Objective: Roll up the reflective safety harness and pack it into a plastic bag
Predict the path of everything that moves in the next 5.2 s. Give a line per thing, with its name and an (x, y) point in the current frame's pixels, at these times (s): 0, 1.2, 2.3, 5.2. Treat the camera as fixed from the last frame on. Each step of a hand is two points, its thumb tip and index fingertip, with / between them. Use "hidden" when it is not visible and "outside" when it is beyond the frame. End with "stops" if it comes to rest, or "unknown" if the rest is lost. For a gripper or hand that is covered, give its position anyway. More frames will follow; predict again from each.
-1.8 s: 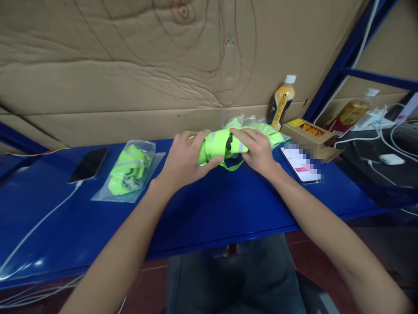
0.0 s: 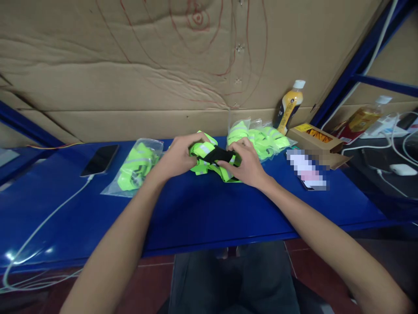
neon green reflective safety harness: (213, 158) (228, 148) (225, 146) hidden
right hand: (218, 161)/(226, 156) (226, 104)/(226, 103) (229, 100)/(232, 100) unknown

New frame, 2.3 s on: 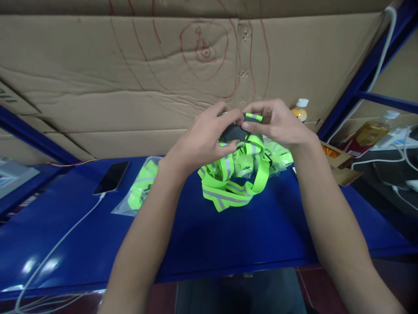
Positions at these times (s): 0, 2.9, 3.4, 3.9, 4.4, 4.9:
neon green reflective safety harness: (233, 170) hidden hidden (210, 195) (225, 199) (224, 189)

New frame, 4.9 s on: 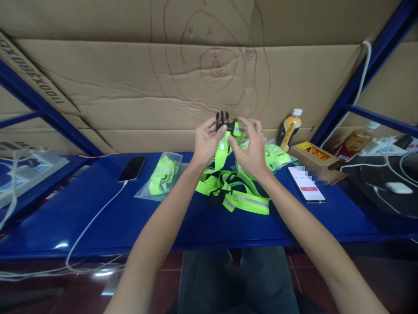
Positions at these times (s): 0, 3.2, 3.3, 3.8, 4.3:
neon green reflective safety harness: (230, 179) (220, 177) (219, 177) (224, 175) (224, 174)
left hand: (232, 127)/(230, 120) (127, 105)/(120, 106) (161, 116)/(156, 114) (225, 139)/(227, 129) (228, 142)/(234, 122)
right hand: (231, 135)/(236, 118) (331, 96)/(321, 81) (301, 108)/(294, 89) (243, 133)/(233, 113) (231, 144)/(223, 115)

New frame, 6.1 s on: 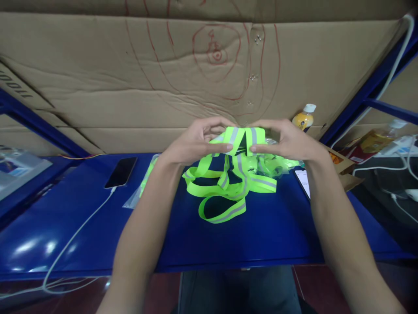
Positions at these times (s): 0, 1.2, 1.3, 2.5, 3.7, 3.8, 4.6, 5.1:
neon green reflective safety harness: (234, 168) (239, 167) (240, 165) (239, 170) (239, 162) (238, 161) (234, 156) (235, 157)
right hand: (247, 153)/(242, 138) (245, 157)/(252, 153) (248, 155)/(253, 152) (238, 161)/(251, 158) (242, 157)/(246, 149) (241, 153)/(247, 146) (234, 155)/(229, 141) (238, 175)/(228, 141)

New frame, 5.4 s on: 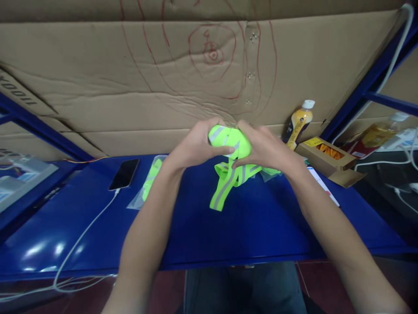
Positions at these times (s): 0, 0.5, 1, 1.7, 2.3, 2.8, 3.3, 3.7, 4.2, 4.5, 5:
neon green reflective safety harness: (230, 153) (236, 163) (239, 164) (228, 140) (223, 145) (236, 149) (236, 146) (239, 144) (243, 140) (241, 130) (251, 162)
left hand: (238, 153)/(228, 138) (242, 163)/(234, 146) (249, 155)/(248, 143) (230, 112)/(219, 116) (229, 120)/(219, 111) (232, 131)/(231, 120) (230, 129)/(226, 119) (219, 140)/(227, 124) (238, 142)/(233, 123) (230, 137)/(228, 127) (247, 175)/(243, 160)
right hand: (233, 167)/(236, 141) (235, 166)/(244, 165) (233, 168)/(250, 163) (228, 146)/(226, 129) (217, 147)/(214, 143) (232, 132)/(218, 138) (242, 112)/(222, 131) (242, 115)/(225, 126) (256, 106)/(237, 122) (276, 87)/(223, 110) (269, 77)/(237, 105)

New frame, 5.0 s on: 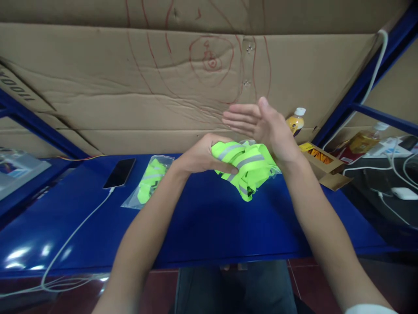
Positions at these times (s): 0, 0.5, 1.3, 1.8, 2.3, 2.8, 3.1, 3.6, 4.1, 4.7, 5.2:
neon green reflective safety harness: (245, 163) (230, 159) (245, 128) (220, 128) (221, 162) (226, 169) (228, 172) (231, 183) (232, 186) (242, 185) (223, 171)
left hand: (240, 175)/(237, 161) (240, 154)/(234, 148) unknown
right hand: (260, 88)/(232, 111) (214, 153)/(218, 152) (243, 133)/(236, 126) (216, 138)/(220, 130) (221, 172)/(225, 146) (227, 175)/(232, 155) (225, 179)/(230, 167) (224, 191)/(225, 170) (222, 195)/(228, 183) (236, 178)/(242, 185) (226, 203)/(221, 178)

